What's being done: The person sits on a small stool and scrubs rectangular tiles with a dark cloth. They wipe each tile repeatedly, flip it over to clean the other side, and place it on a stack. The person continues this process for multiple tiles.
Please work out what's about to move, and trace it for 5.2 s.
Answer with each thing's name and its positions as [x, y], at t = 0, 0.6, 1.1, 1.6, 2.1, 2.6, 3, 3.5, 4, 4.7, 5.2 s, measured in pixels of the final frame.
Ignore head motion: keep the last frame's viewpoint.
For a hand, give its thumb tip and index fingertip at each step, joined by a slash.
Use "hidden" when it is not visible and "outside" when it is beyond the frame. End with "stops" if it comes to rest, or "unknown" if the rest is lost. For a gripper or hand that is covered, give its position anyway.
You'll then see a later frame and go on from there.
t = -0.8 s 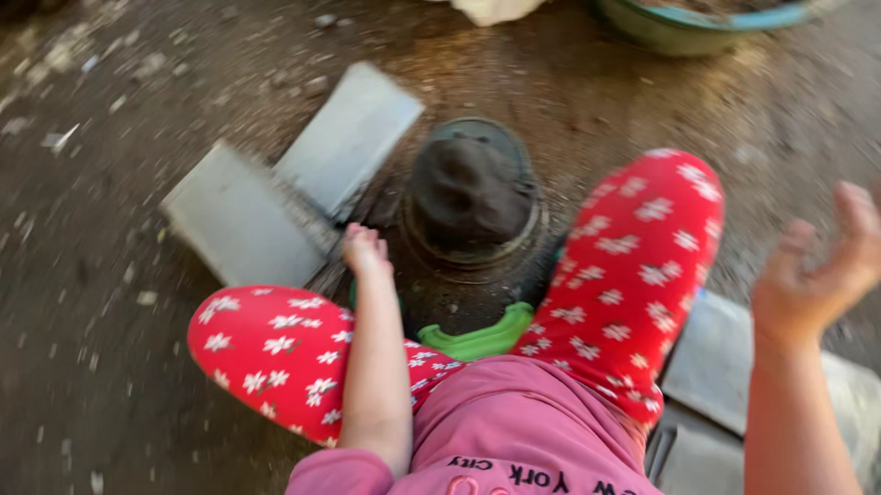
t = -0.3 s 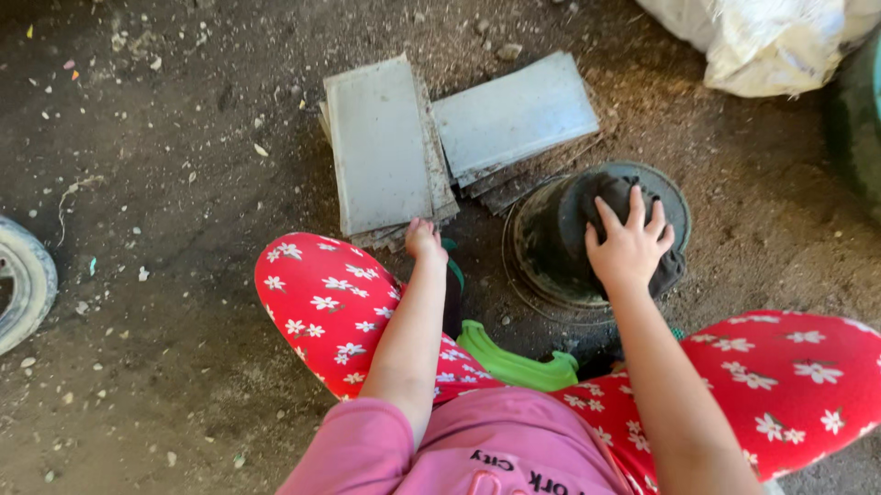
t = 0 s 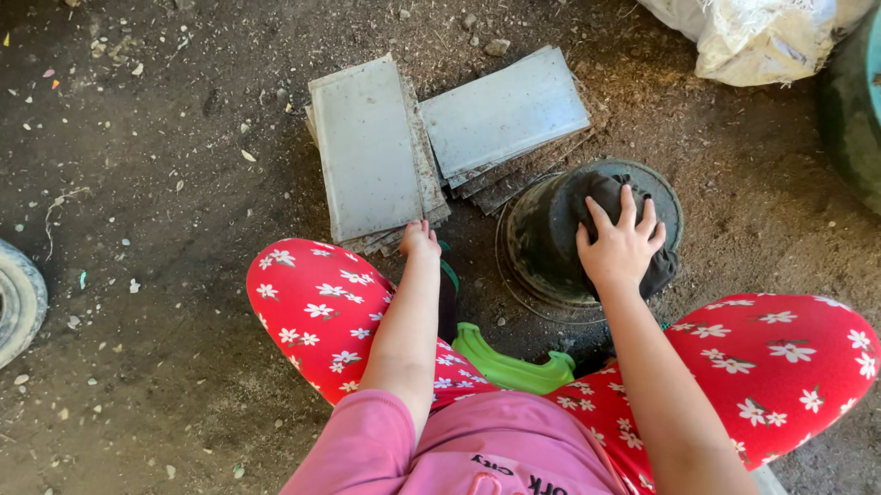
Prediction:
dark cloth: [619, 231] [621, 235] [620, 235] [617, 237] [615, 225] [704, 182] [536, 225] [785, 214] [548, 223] [812, 211] [816, 194]
gray rectangular tile: [366, 148] [372, 148] [373, 151] [392, 171] [382, 144] [566, 188] [605, 237] [596, 234] [590, 226] [590, 221] [570, 213]
left hand: [412, 213]/[407, 211] [420, 210]/[419, 213] [413, 212]/[412, 210] [435, 219]/[434, 222] [401, 201]/[385, 200] [471, 211]/[473, 204] [486, 241]/[492, 238] [489, 235]/[494, 237] [481, 214]/[488, 216] [602, 240]/[594, 234] [662, 233]/[672, 218]
right hand: [582, 227]/[589, 199] [582, 228]/[589, 202] [580, 229]/[587, 202] [578, 229]/[585, 202] [585, 231]/[593, 198] [712, 193]/[741, 150] [515, 242]/[509, 216] [763, 194]/[763, 170] [539, 249]/[532, 227] [831, 218]/[825, 197] [843, 207]/[852, 181]

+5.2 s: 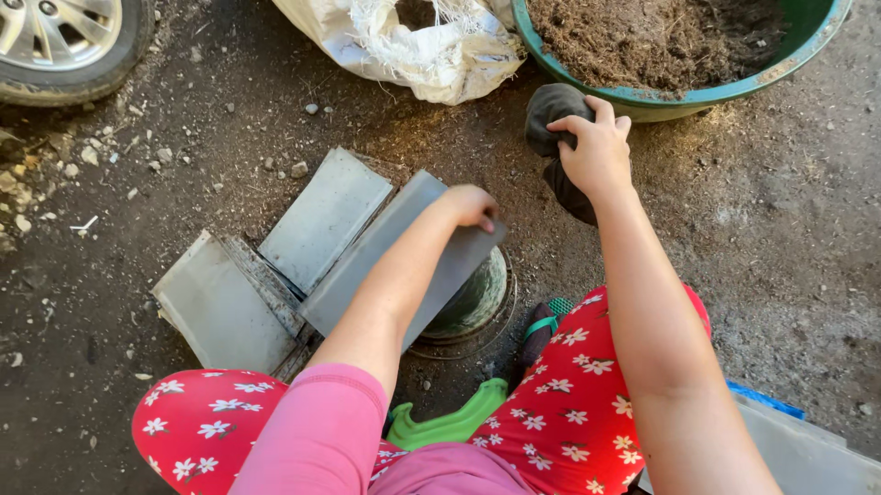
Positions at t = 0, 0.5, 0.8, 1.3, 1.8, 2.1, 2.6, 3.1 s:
dark cloth: [564, 143] [565, 149] [444, 177] [430, 225] [433, 206] [426, 274] [533, 133] [333, 225]
gray rectangular tile: [402, 265] [402, 281] [421, 274] [432, 284] [429, 279] [426, 276] [413, 265] [393, 242]
left hand: [490, 234]/[493, 216] [312, 232]/[305, 243] [312, 284]/[320, 291] [334, 312]/[339, 319] [333, 303]/[338, 309] [326, 310]/[332, 317] [308, 282]/[312, 279] [280, 274]/[283, 270]
right hand: [563, 150]/[551, 131] [561, 150]/[550, 133] [450, 192]/[429, 177] [409, 241]/[397, 230] [420, 229]/[410, 218] [415, 303]/[395, 288] [534, 132]/[514, 102] [290, 261]/[264, 243]

